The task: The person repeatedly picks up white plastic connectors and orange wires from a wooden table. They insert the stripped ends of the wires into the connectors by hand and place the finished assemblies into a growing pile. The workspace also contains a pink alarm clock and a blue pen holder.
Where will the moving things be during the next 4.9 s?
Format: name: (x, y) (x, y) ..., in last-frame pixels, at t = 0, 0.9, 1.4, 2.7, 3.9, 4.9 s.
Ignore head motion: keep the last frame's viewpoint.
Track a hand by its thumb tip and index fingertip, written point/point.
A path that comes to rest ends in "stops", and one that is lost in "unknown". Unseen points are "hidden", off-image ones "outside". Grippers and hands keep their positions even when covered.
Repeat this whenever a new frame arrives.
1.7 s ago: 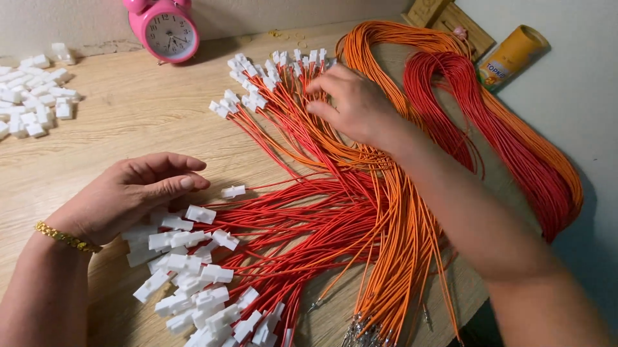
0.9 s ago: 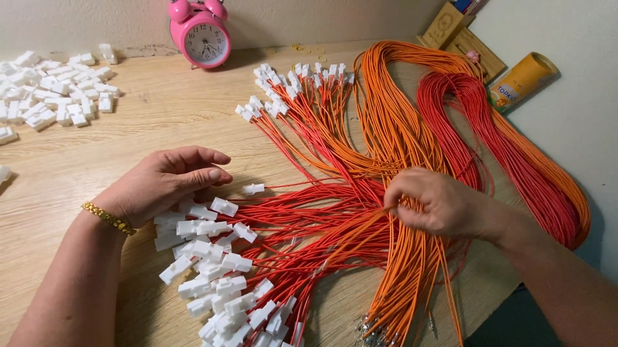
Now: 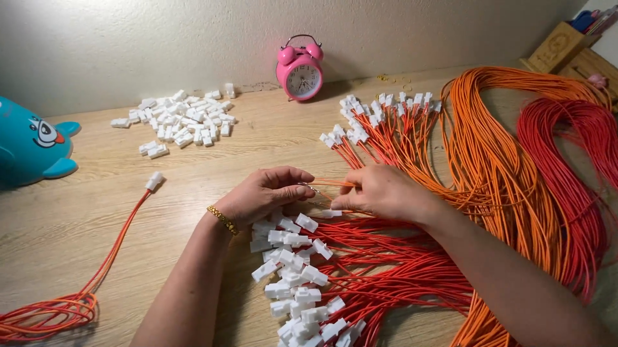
small bunch of orange wires with metal tips: (336, 183) (352, 152) (337, 141) (360, 127) (355, 147) (348, 154)
white connector on a red wire: (331, 213) (331, 213) (331, 213) (336, 171) (324, 168) (323, 170)
left hand: (309, 193)/(315, 183) (310, 194)/(307, 166) (323, 156)/(312, 135) (332, 181)/(329, 173) (323, 175)/(326, 174) (323, 176)/(324, 174)
right hand: (334, 206)/(347, 201) (357, 163)/(357, 161) (334, 149)/(340, 153) (358, 143)/(356, 148) (360, 166)/(366, 177) (349, 170)/(353, 176)

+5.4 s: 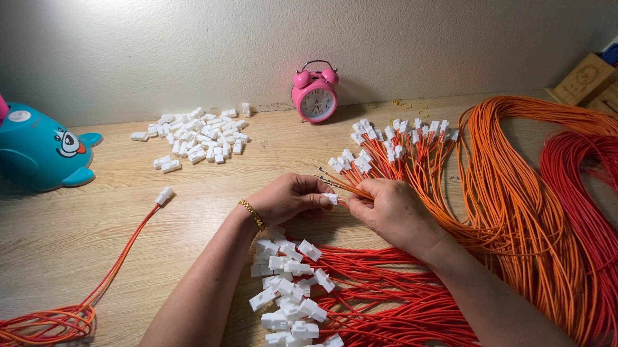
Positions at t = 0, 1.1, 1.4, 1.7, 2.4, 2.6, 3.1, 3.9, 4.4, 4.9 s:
small bunch of orange wires with metal tips: (353, 190) (407, 159) (371, 167) (335, 205) (350, 195) (353, 199) (365, 176) (350, 189) (360, 185) (356, 191)
white connector on a red wire: (330, 199) (381, 168) (381, 168) (381, 168) (381, 168) (381, 168) hidden hidden hidden hidden
white connector on a red wire: hidden hidden hidden hidden (330, 210) (329, 210) hidden hidden (319, 200) (297, 190)
left hand: (332, 202)/(334, 200) (326, 220)/(326, 215) (319, 260)/(318, 248) (319, 251)/(320, 241) (334, 205)/(335, 201) (334, 207)/(333, 204) (339, 343)/outside (317, 254)/(308, 246) (326, 205)/(320, 199) (297, 168)/(307, 182)
right hand: (353, 203)/(358, 207) (406, 170)/(409, 175) (371, 179)/(371, 182) (339, 214)/(338, 222) (353, 205)/(354, 206) (353, 205)/(356, 210) (361, 186)/(366, 196) (349, 199)/(351, 208) (343, 199)/(347, 193) (344, 209)/(350, 210)

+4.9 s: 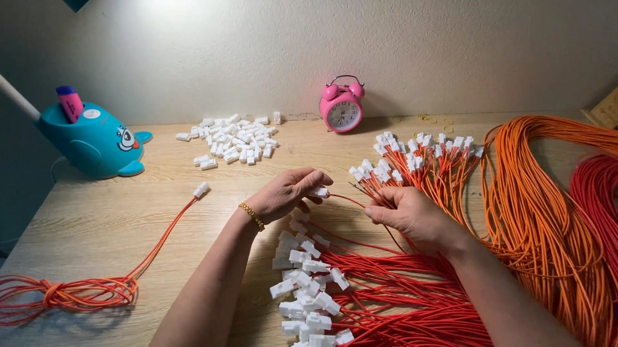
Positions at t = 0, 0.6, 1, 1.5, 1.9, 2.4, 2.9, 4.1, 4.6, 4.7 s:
small bunch of orange wires with metal tips: (377, 198) (373, 189) (365, 195) (375, 186) (377, 189) (377, 187) (376, 195) (405, 171) (384, 179) (372, 186)
white connector on a red wire: (321, 193) (328, 184) (336, 195) (333, 182) (334, 184) (339, 183) (347, 192) (395, 174) hidden hidden
left hand: (323, 172)/(330, 186) (335, 184)/(335, 178) (352, 193)/(348, 190) (333, 182)/(344, 176) (334, 187)/(342, 170) (330, 182)/(342, 172) (338, 190)/(348, 178) (312, 217)/(311, 191) (323, 197)/(327, 189) (334, 191)/(337, 185)
right hand: (364, 213)/(370, 215) (369, 192)/(368, 202) (358, 200)/(358, 216) (372, 193)/(373, 197) (371, 197)/(372, 196) (375, 194)/(378, 197) (369, 198)/(372, 201) (401, 177)/(404, 184) (380, 178)/(372, 181) (371, 187)/(363, 190)

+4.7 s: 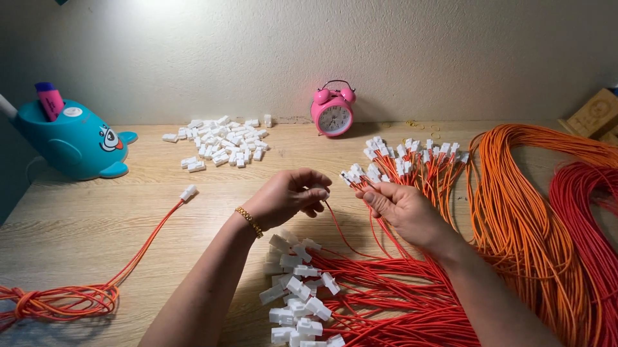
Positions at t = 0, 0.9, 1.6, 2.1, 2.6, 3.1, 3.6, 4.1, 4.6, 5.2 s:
small bunch of orange wires with metal tips: (365, 190) (370, 188) (374, 192) (376, 195) (377, 199) (402, 177) (347, 229) (354, 210) (357, 209) (359, 209)
white connector on a red wire: (321, 193) (326, 180) (332, 183) (336, 188) (344, 194) (387, 180) stops
left hand: (326, 195)/(330, 188) (321, 177)/(329, 170) (325, 183)/(335, 173) (333, 188)/(339, 180) (342, 195)/(346, 185) (323, 211)/(324, 201) (324, 256)/(319, 246) (335, 214)/(336, 213) (329, 209)/(338, 205) (333, 210)/(335, 201)
right hand: (363, 190)/(356, 194) (362, 194)/(361, 191) (366, 197)/(368, 199) (369, 196)/(371, 203) (369, 200)/(372, 205) (399, 185)/(401, 192) (334, 242)/(339, 236) (359, 208)/(356, 221) (365, 206)/(364, 225) (365, 208)/(364, 225)

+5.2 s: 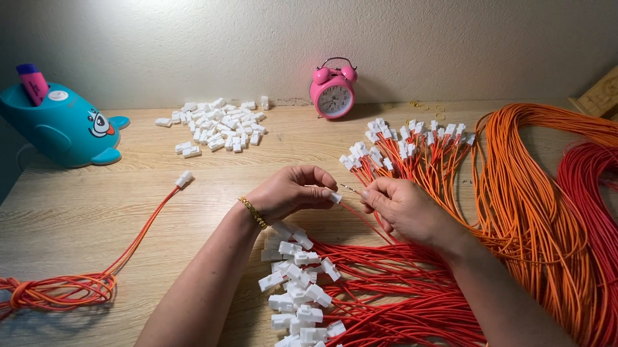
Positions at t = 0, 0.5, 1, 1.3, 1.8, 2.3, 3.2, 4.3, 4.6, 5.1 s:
small bunch of orange wires with metal tips: (360, 194) (361, 204) (362, 204) (361, 204) (356, 207) (349, 206) hidden hidden hidden hidden
white connector on a red wire: (334, 198) (333, 195) (334, 196) (333, 196) (335, 196) (336, 197) (365, 171) hidden hidden hidden
left hand: (333, 194)/(336, 185) (332, 196)/(334, 183) (333, 195)/(334, 184) (333, 195)/(335, 185) (333, 196)/(334, 184) (336, 197)/(337, 185) (330, 184)/(331, 168) (323, 166)/(335, 180) (336, 186)/(337, 182) (331, 189)/(332, 192)
right hand: (366, 192)/(365, 210) (368, 204)/(374, 222) (370, 208)/(374, 226) (368, 207)/(370, 216) (364, 210)/(370, 217) (356, 206)/(363, 217) (381, 179)/(382, 188) (365, 211)/(365, 224) (360, 211)/(360, 223) (490, 280)/(480, 281)

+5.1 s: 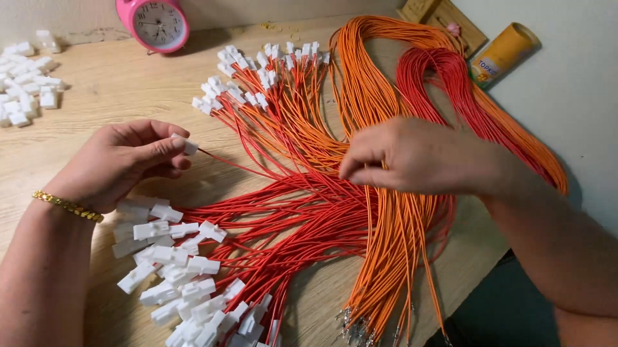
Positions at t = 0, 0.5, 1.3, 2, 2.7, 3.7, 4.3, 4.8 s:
small bunch of orange wires with metal tips: hidden (378, 211) (205, 124) (216, 134) (223, 133) (210, 135) (205, 134) (204, 130)
left hand: (179, 141)/(183, 144) (180, 145)/(185, 146) (183, 138)/(184, 138) (183, 135)/(187, 134) (183, 140)/(184, 132) (183, 144)/(186, 140) (185, 145)/(188, 140) (169, 134)/(175, 124)
right hand: (355, 183)/(348, 186) (369, 197)/(370, 204) (219, 128)/(217, 138) (230, 139)/(230, 147) (232, 134)/(236, 145) (220, 144)/(233, 152) (210, 146)/(219, 152) (217, 134)/(211, 135)

